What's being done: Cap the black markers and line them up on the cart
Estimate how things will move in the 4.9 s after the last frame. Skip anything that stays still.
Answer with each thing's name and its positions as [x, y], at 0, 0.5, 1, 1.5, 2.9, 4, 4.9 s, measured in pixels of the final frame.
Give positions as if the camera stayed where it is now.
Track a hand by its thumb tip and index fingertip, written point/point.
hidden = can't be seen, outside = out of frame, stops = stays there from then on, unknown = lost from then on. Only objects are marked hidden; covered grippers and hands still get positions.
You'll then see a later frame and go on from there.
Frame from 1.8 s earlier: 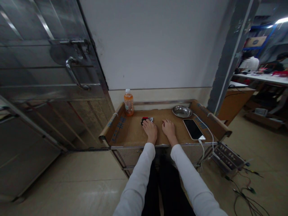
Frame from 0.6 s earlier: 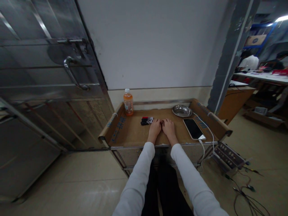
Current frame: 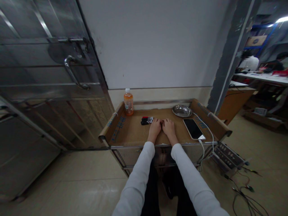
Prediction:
black marker: [146, 124] [146, 124] [144, 124] [160, 121] [161, 120] [162, 118] [162, 118]
left hand: [158, 123]/[161, 123] [158, 123]/[160, 123] [151, 123]/[150, 120] [156, 122]/[158, 118] [154, 117]/[154, 115] [158, 119]/[159, 118] [160, 121]/[161, 119]

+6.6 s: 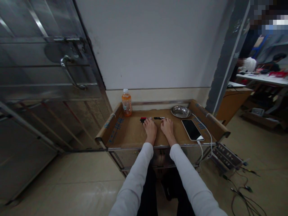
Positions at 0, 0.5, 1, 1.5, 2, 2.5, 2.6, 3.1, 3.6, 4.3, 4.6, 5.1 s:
black marker: [144, 123] [160, 121] stops
black marker: [143, 122] [143, 122] [143, 122] [143, 122] [143, 122] [143, 122] [143, 122] [143, 122] [143, 122] [145, 122] [160, 121] [160, 120]
left hand: [151, 123]/[150, 120] [159, 122]/[159, 121] [160, 119]/[159, 116] [153, 117]/[153, 114] [157, 121]/[158, 120] [155, 123]/[158, 121] [155, 123]/[158, 122] [157, 122]/[157, 122] [157, 122]/[158, 122] [148, 122]/[149, 121] [159, 120]/[158, 119] [162, 120]/[160, 117]

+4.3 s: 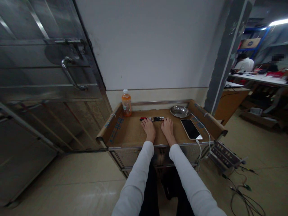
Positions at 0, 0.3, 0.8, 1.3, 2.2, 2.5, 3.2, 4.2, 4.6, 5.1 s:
black marker: [145, 121] [160, 120] stops
black marker: [144, 120] [144, 120] [144, 120] [144, 120] [144, 120] [144, 120] [144, 120] [144, 120] [143, 121] [159, 120]
left hand: [148, 122]/[148, 121] [159, 120]/[158, 119] [161, 120]/[159, 117] [156, 118]/[156, 116] [155, 119]/[156, 119] [157, 123]/[157, 122] [159, 122]/[161, 121] [150, 120]/[150, 119] [147, 121]/[148, 120] [159, 121]/[159, 118]

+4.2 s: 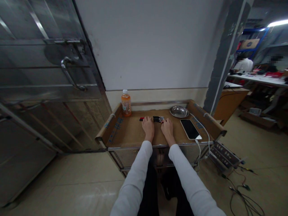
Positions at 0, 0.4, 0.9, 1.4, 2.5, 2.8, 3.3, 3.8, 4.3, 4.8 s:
black marker: [143, 121] [143, 121] [159, 120] [156, 119] [158, 122] stops
red marker: [144, 119] [146, 119] [145, 121] [145, 121] [145, 121] [145, 121] [145, 121] [145, 121] [146, 120] [151, 118]
left hand: [150, 120]/[150, 119] [147, 121]/[148, 120] [159, 121]/[158, 118] [156, 118]/[152, 115] [156, 124]/[156, 123] [156, 123]/[158, 123] [155, 123]/[157, 122] [155, 123]/[156, 123] [150, 123]/[149, 118] [153, 120]/[154, 117]
right hand: [164, 123]/[162, 123] [164, 123]/[162, 123] [161, 123]/[159, 119] [158, 123]/[157, 121] [162, 121]/[160, 119] [160, 123]/[158, 120] [160, 124]/[157, 121] [164, 123]/[161, 122] [163, 123]/[161, 123] [164, 122]/[162, 118]

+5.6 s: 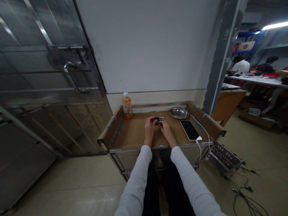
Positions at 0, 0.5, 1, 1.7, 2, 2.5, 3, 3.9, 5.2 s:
left hand: [155, 120]/[154, 118] [153, 121]/[151, 122] [159, 126]/[158, 126] [155, 126]/[156, 125] [156, 126]/[157, 126] [150, 126]/[149, 123] [156, 124]/[151, 123] [151, 125]/[151, 124] [157, 127]/[158, 127]
right hand: [160, 125]/[157, 123] [163, 122]/[160, 121] [163, 122]/[160, 121] [161, 126]/[156, 124] [163, 126]/[159, 124] [167, 126]/[167, 121] [164, 125]/[165, 124] [166, 127]/[165, 124] [162, 126]/[161, 124]

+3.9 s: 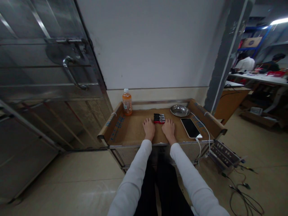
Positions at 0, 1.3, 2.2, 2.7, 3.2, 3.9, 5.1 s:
left hand: [151, 122]/[152, 121] [157, 124]/[159, 124] [156, 120]/[157, 119] [155, 120]/[156, 118] [157, 121]/[158, 119] [157, 122]/[158, 118] [155, 121]/[156, 119]
right hand: [166, 124]/[165, 121] [163, 123]/[161, 121] [161, 125]/[160, 124] [161, 123]/[160, 122] [161, 121]/[159, 120] [160, 122]/[157, 121] [161, 123]/[158, 113]

